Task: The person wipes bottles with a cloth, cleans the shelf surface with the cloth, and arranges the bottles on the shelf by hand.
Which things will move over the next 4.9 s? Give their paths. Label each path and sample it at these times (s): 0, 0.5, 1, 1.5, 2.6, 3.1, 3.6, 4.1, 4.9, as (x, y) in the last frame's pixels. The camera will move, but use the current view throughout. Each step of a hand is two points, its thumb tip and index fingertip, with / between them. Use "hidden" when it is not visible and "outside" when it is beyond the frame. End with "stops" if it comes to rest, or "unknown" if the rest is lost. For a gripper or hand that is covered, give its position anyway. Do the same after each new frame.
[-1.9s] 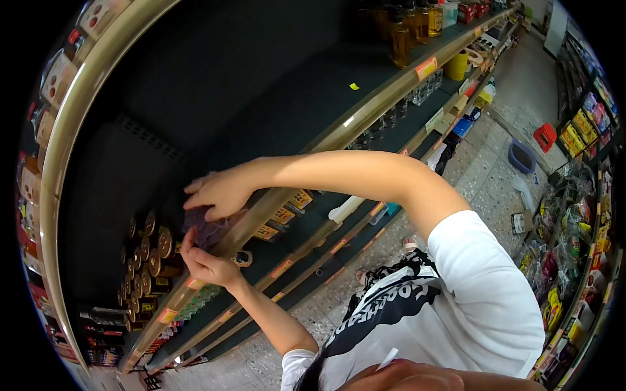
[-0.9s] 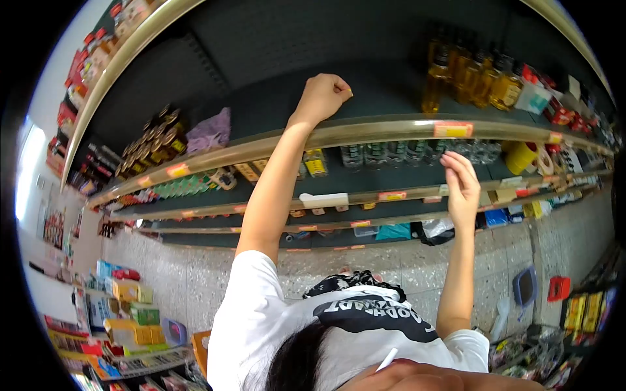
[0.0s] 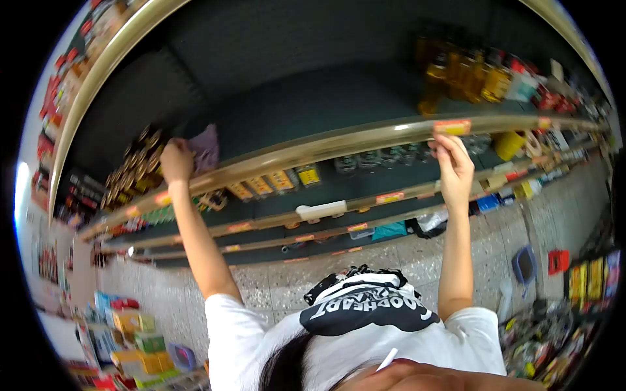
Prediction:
small yellow sticker: (237, 136) (191, 156) stops
flat amber liquor bottle with black cap: (432, 87) (432, 87) (431, 83) (419, 81) (412, 80) (356, 82) (291, 87) (257, 92) (237, 91)
left hand: (184, 142)/(182, 142) (396, 98)/(388, 84) (441, 99)/(417, 79) (411, 88)/(402, 75) (402, 92)/(391, 79) (342, 94)/(334, 84) (281, 101)/(277, 95) (249, 105)/(247, 103) (230, 104)/(224, 98)
right hand: (439, 148)/(433, 137) (458, 93)/(459, 74) (443, 93)/(442, 70) (440, 99)/(441, 75) (425, 88)/(428, 77) (372, 90)/(380, 84) (307, 95)/(317, 88) (272, 98)/(280, 89) (247, 94)/(257, 89)

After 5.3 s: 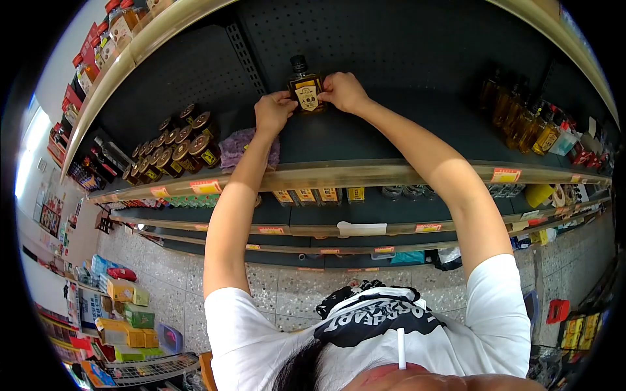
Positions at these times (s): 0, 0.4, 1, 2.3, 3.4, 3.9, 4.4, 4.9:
flat amber liquor bottle with black cap: (519, 127) (519, 127) (519, 127) (519, 127) (522, 125) (518, 126) (503, 126) (498, 123)
left hand: (296, 103)/(288, 94) (294, 106)/(288, 92) (294, 105)/(288, 92) (371, 78)/(377, 74) (520, 139)/(507, 122) (515, 138)/(504, 122) (498, 134)/(492, 123) (489, 131)/(484, 123)
right hand: (318, 97)/(325, 92) (319, 94)/(326, 90) (317, 96)/(325, 91) (494, 125)/(494, 110) (534, 151)/(535, 141) (531, 151)/(533, 139) (516, 142)/(520, 126) (508, 138)/(509, 128)

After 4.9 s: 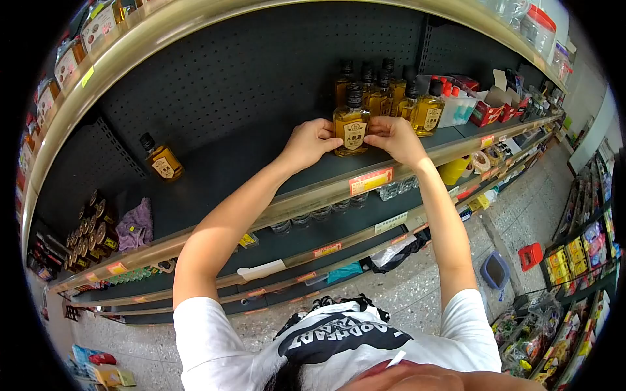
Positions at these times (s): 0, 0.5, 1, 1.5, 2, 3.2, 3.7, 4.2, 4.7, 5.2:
flat amber liquor bottle with black cap: (351, 126) (332, 126) (299, 131) (279, 139) (278, 142) (279, 141) (279, 142) (277, 142) (273, 144) (268, 146)
left hand: (339, 140)/(335, 133) (320, 139)/(315, 132) (287, 146)/(284, 139) (268, 155)/(266, 149) (268, 158)/(264, 149) (266, 158)/(263, 149) (268, 158)/(264, 151) (265, 159)/(261, 149) (262, 161)/(257, 153) (257, 162)/(254, 155)
right hand: (366, 138)/(367, 126) (348, 136)/(348, 125) (317, 140)/(314, 128) (297, 148)/(296, 137) (296, 151)/(295, 136) (294, 151)/(298, 136) (294, 151)/(299, 138) (295, 152)/(299, 140) (290, 154)/(295, 141) (288, 155)/(290, 141)

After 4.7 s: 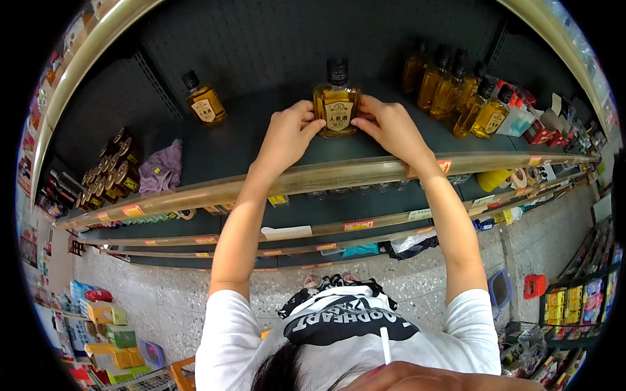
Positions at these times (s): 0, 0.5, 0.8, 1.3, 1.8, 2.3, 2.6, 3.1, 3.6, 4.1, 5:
flat amber liquor bottle with black cap: (336, 106) (331, 106) (323, 105) (296, 112) (267, 120) (242, 126) (229, 131) (212, 136) (203, 135) (197, 133) (194, 128)
left hand: (322, 121)/(317, 112) (316, 121)/(313, 113) (309, 121)/(307, 109) (283, 130)/(279, 114) (254, 139)/(248, 119) (232, 147)/(227, 127) (219, 151)/(215, 131) (202, 156)/(200, 137) (196, 152)/(195, 139) (188, 148)/(189, 137) (186, 141)/(187, 131)
right hand: (353, 120)/(361, 108) (351, 121)/(355, 107) (343, 119)/(345, 99) (317, 125)/(320, 98) (287, 134)/(288, 105) (261, 139)/(262, 111) (248, 141)/(248, 114) (229, 146)/(226, 122) (217, 143)/(220, 133) (211, 140)/(217, 132) (208, 133)/(214, 123)

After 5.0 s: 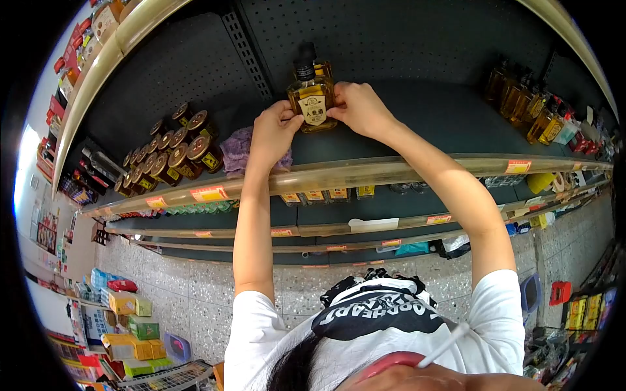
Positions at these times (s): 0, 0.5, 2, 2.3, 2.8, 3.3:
flat amber liquor bottle with black cap: (312, 103) (313, 104) (333, 102) stops
left hand: (301, 116)/(298, 106) (302, 116)/(297, 107) (471, 151)/(469, 141) (520, 162)/(520, 152) (510, 164)/(514, 153) (512, 166)/(516, 154)
right hand: (331, 111)/(337, 101) (332, 112)/(338, 102) (530, 166)/(533, 157) (544, 176)/(547, 163) (541, 169)/(546, 158) (543, 167)/(548, 160)

